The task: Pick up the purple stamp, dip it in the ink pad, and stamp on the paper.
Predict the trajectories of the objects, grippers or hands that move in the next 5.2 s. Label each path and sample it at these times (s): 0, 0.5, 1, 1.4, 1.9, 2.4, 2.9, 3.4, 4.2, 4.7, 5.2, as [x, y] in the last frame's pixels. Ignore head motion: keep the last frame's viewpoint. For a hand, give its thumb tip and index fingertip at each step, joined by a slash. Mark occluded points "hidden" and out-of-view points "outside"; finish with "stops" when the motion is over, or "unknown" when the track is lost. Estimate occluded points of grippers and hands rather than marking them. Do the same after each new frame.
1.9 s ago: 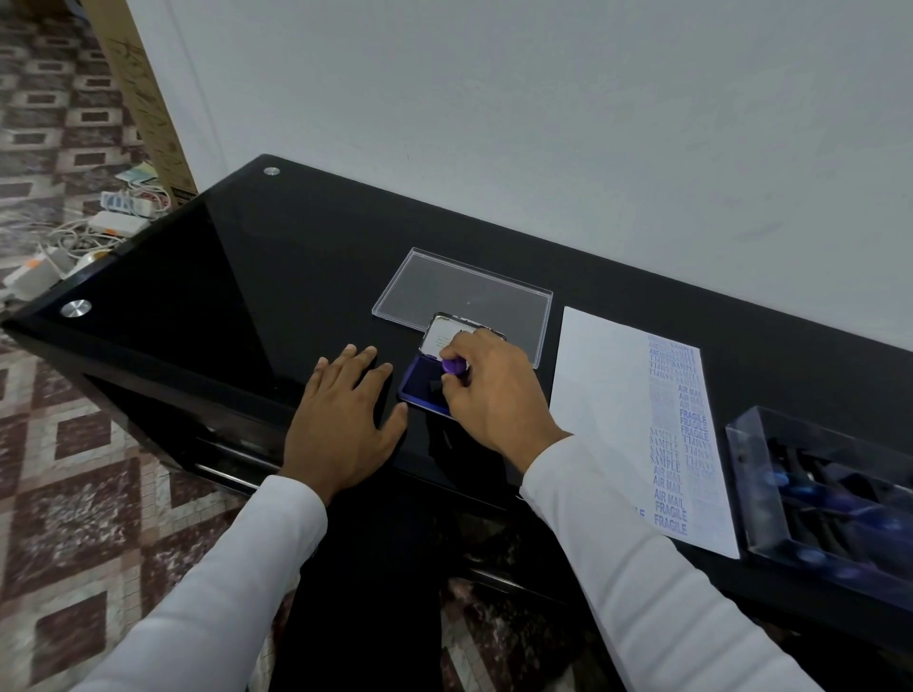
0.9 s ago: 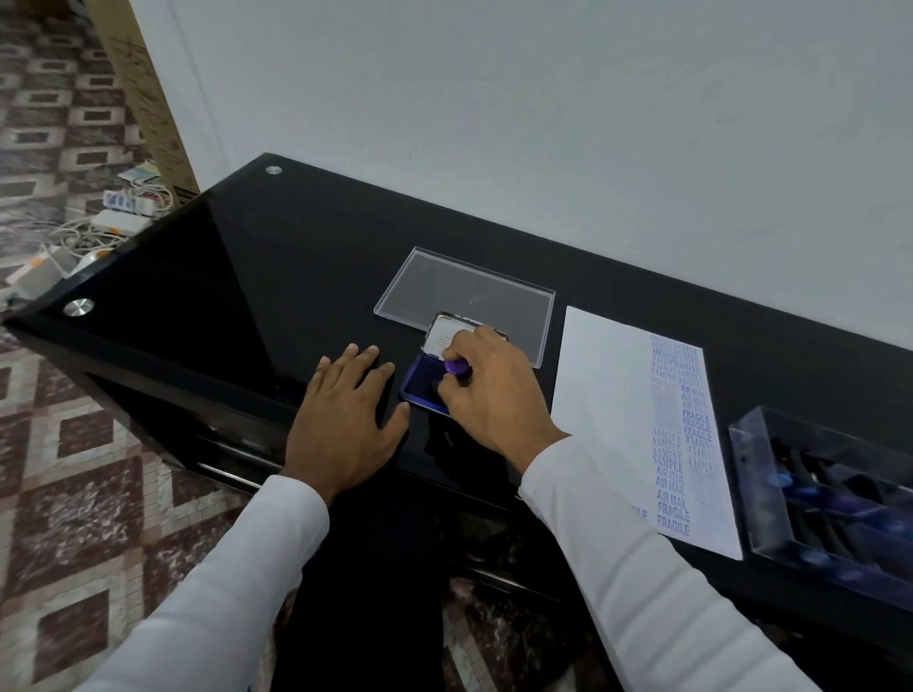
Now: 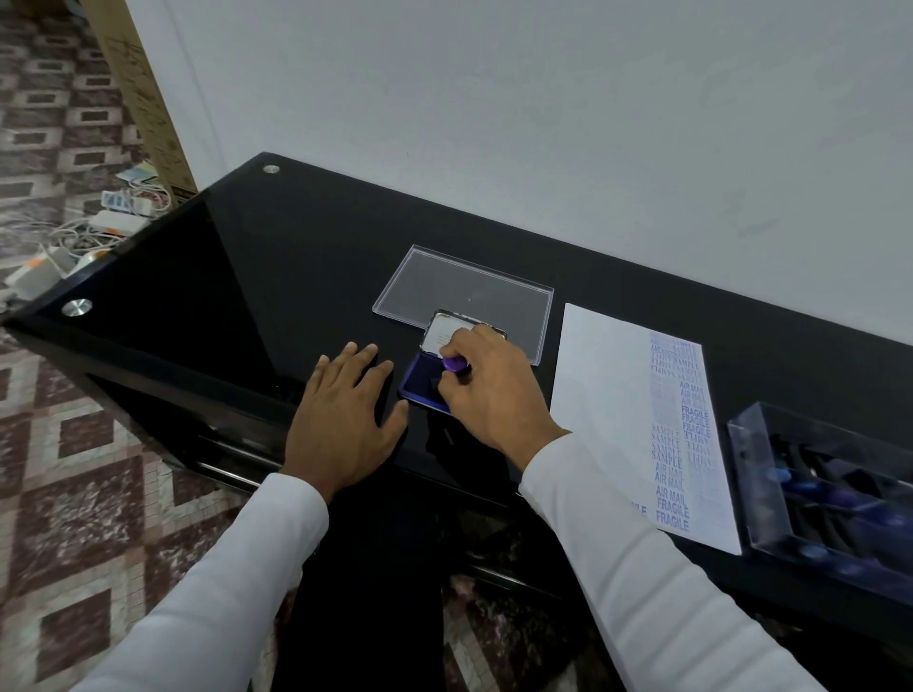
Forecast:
purple-topped rubber stamp: [449, 371] [444, 367] [443, 366] [445, 368] [445, 367] [446, 367] [517, 377] [650, 444] [659, 481] stops
left hand: [404, 400]/[385, 362] [404, 400]/[386, 363] [403, 400]/[386, 364] [404, 401]/[385, 363] [403, 400]/[385, 363] [403, 399]/[385, 361] [470, 405]/[454, 352] [590, 444]/[582, 393] [609, 458]/[605, 419] stops
right hand: [443, 373]/[446, 357] [447, 364]/[443, 341] [447, 361]/[443, 339] [446, 363]/[445, 339] [445, 366]/[443, 345] [450, 363]/[444, 341] [517, 381]/[515, 352] [653, 443]/[650, 413] [660, 480]/[660, 449] [653, 481]/[655, 452] [652, 482]/[654, 456]

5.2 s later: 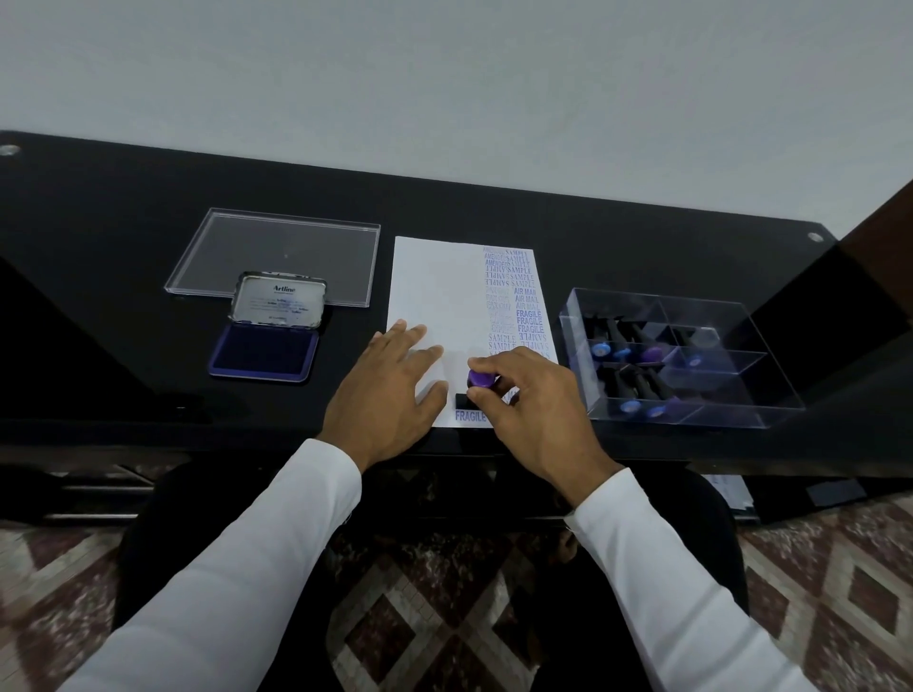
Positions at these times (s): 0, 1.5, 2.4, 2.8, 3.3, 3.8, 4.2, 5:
purple-topped rubber stamp: [478, 388] [477, 385] [478, 385] [478, 388] [489, 379] [526, 363] stops
right hand: [474, 387]/[472, 363] [474, 383]/[474, 356] [474, 385]/[473, 355] [473, 390]/[473, 363] [489, 375]/[491, 349] [546, 353]/[547, 334] stops

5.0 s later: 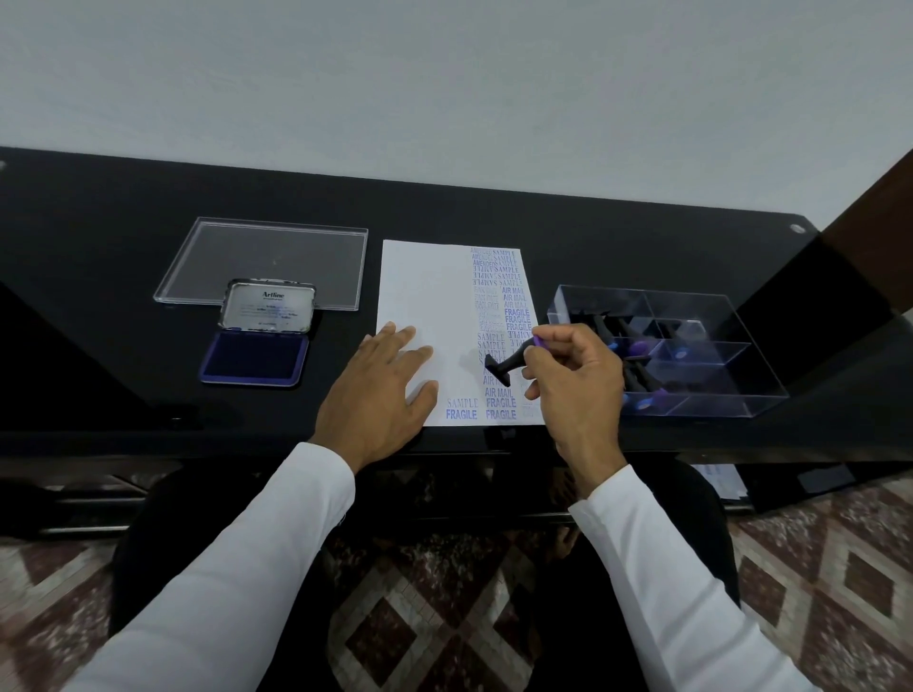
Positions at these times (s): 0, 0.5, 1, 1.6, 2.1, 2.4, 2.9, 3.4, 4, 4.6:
purple-topped rubber stamp: [512, 361] [486, 353] [361, 330] [240, 322] [238, 332] stops
left hand: [432, 377]/[428, 341] [413, 374]/[406, 335] [272, 370]/[254, 330] [210, 380]/[183, 340] [215, 384]/[193, 348] stops
right hand: [530, 350]/[533, 332] [503, 341]/[505, 324] [371, 317]/[371, 301] [241, 318]/[234, 294] [231, 332]/[227, 309] [233, 341]/[230, 320] [228, 324]/[227, 305] [230, 340]/[231, 322] [232, 339]/[230, 317] [233, 329]/[231, 299]

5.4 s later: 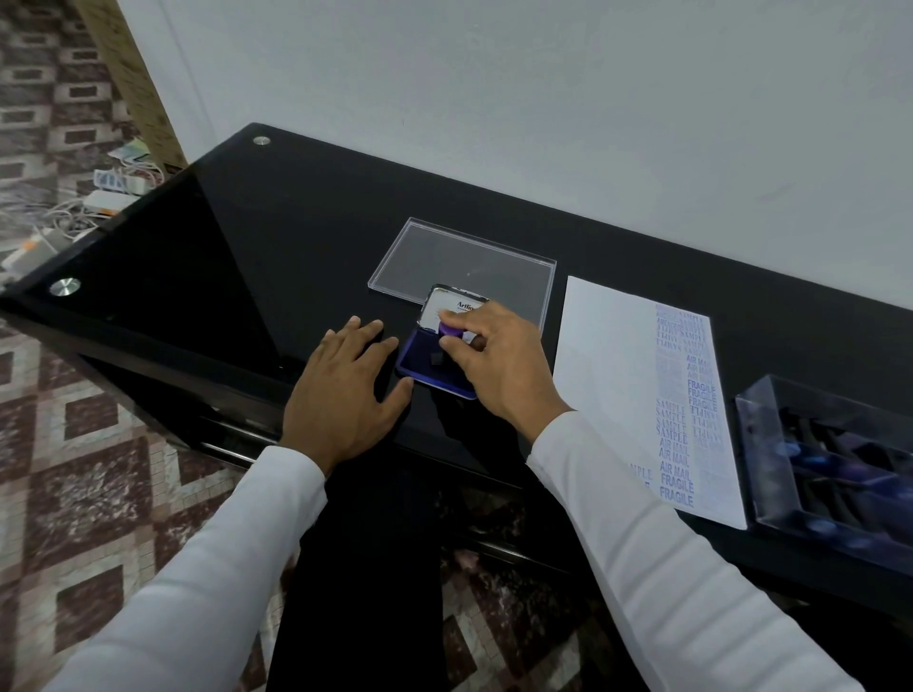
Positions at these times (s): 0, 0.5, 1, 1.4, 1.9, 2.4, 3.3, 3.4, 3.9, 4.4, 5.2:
purple-topped rubber stamp: [447, 338] [450, 346] [447, 341] [449, 344] [450, 339] [547, 362] [667, 439] [666, 440] [659, 443] stops
left hand: [407, 377]/[391, 337] [407, 380]/[390, 338] [407, 377]/[391, 337] [406, 378]/[390, 338] [407, 377]/[391, 334] [501, 387]/[485, 341] [608, 426]/[603, 385] stops
right hand: [446, 337]/[447, 308] [444, 352]/[448, 328] [445, 338]/[449, 310] [446, 344]/[447, 320] [448, 341]/[450, 312] [543, 363]/[549, 336] [667, 434]/[672, 410] [666, 435]/[669, 410] [661, 439]/[663, 413] [658, 444]/[662, 419] [655, 449]/[663, 429]

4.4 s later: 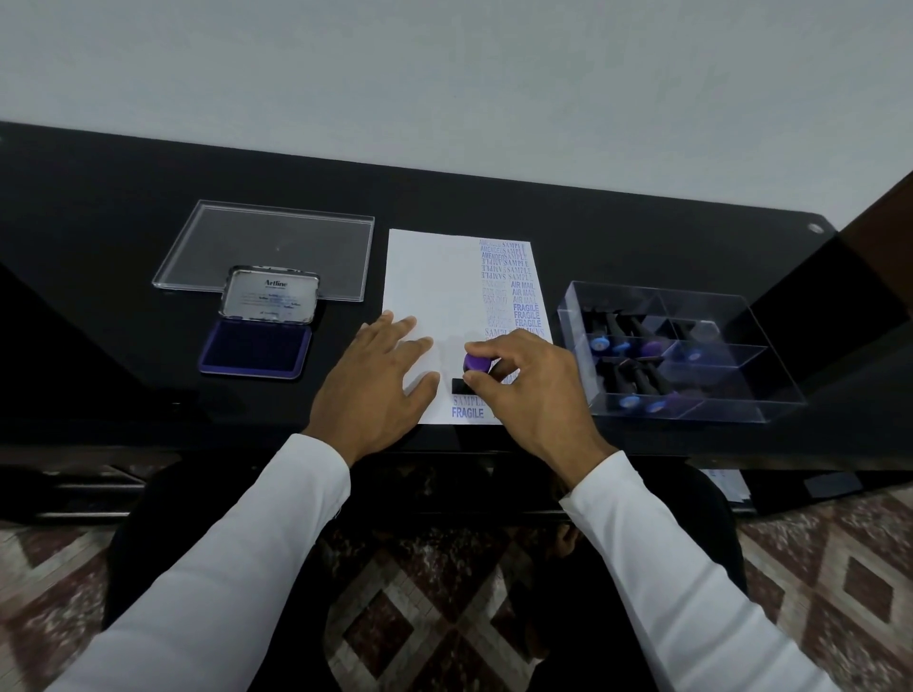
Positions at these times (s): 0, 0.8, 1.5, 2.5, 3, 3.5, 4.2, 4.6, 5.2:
purple-topped rubber stamp: [474, 372] [474, 374] [472, 368] [473, 374] [473, 369] [473, 373] [474, 373] [474, 372] [523, 345]
right hand: [471, 371]/[471, 346] [469, 376]/[471, 355] [468, 367]/[470, 344] [469, 375]/[470, 353] [469, 364]/[470, 341] [468, 376]/[471, 353] [469, 374]/[469, 349] [468, 371]/[470, 346] [546, 336]/[548, 320]

